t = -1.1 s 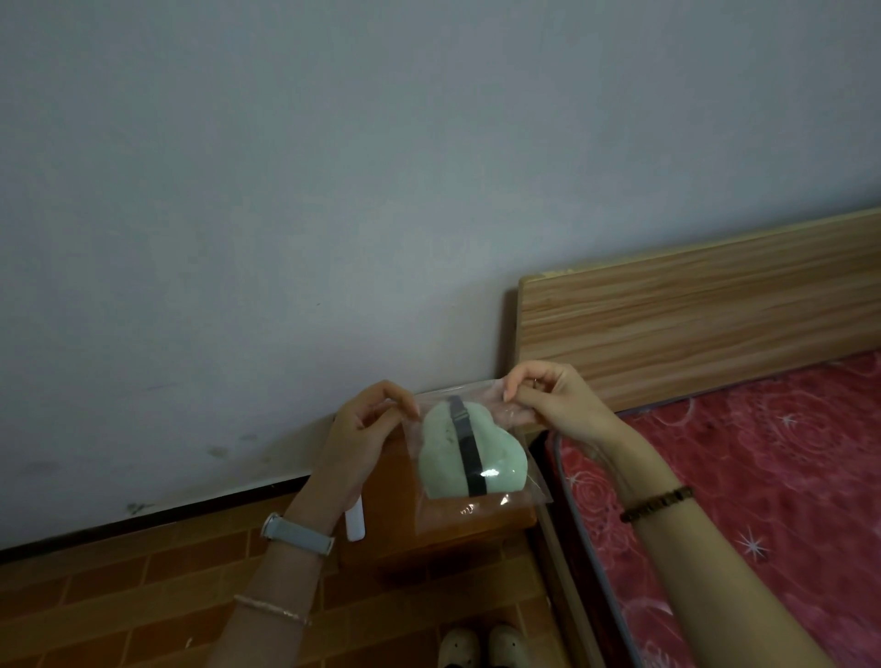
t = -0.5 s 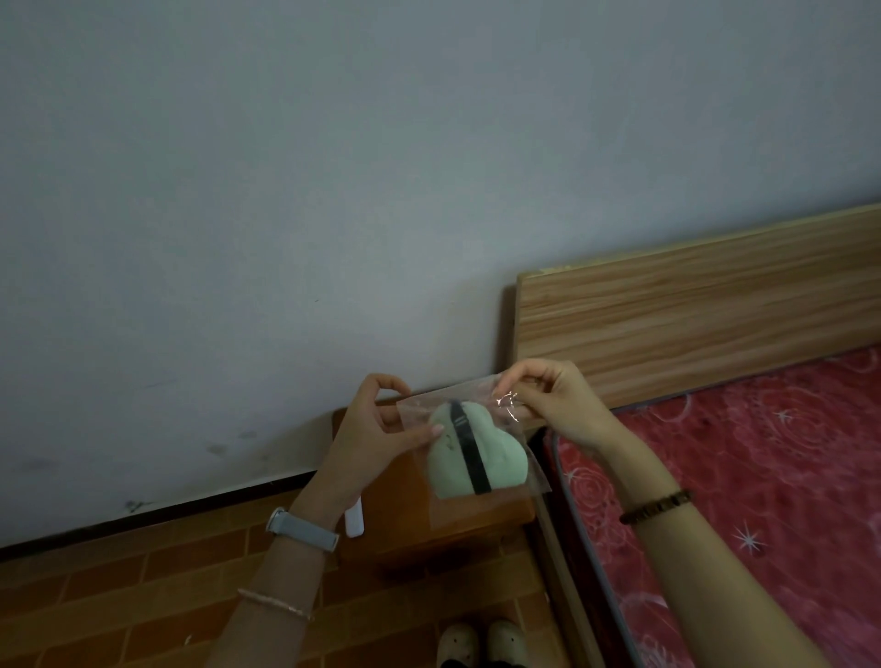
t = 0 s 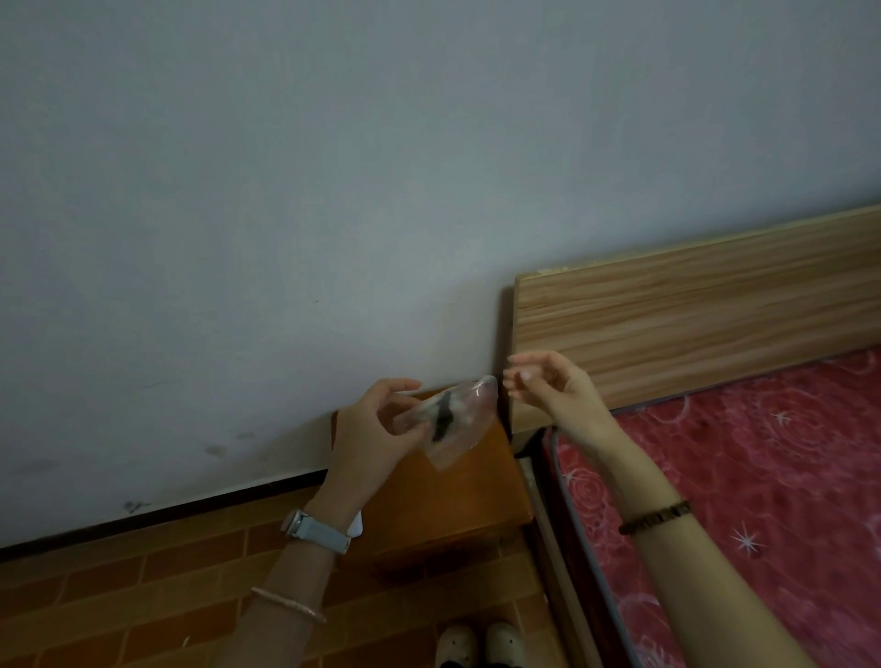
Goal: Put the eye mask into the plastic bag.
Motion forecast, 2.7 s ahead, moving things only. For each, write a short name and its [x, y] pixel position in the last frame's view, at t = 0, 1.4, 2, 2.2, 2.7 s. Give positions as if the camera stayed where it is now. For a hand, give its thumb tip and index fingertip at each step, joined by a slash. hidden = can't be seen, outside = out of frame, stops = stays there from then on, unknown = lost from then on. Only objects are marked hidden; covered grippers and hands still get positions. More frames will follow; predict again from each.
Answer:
clear plastic bag containing a mint-green eye mask: [452, 419] [423, 450] [401, 436] [400, 428] [398, 424]
left hand: [433, 422]/[422, 386] [412, 472]/[401, 459] [384, 447]/[378, 443] [385, 438]/[378, 434] [385, 435]/[378, 429]
right hand: [522, 376]/[511, 364] [447, 468]/[451, 453] [420, 446]/[422, 441] [418, 437]/[420, 429] [416, 433]/[423, 418]

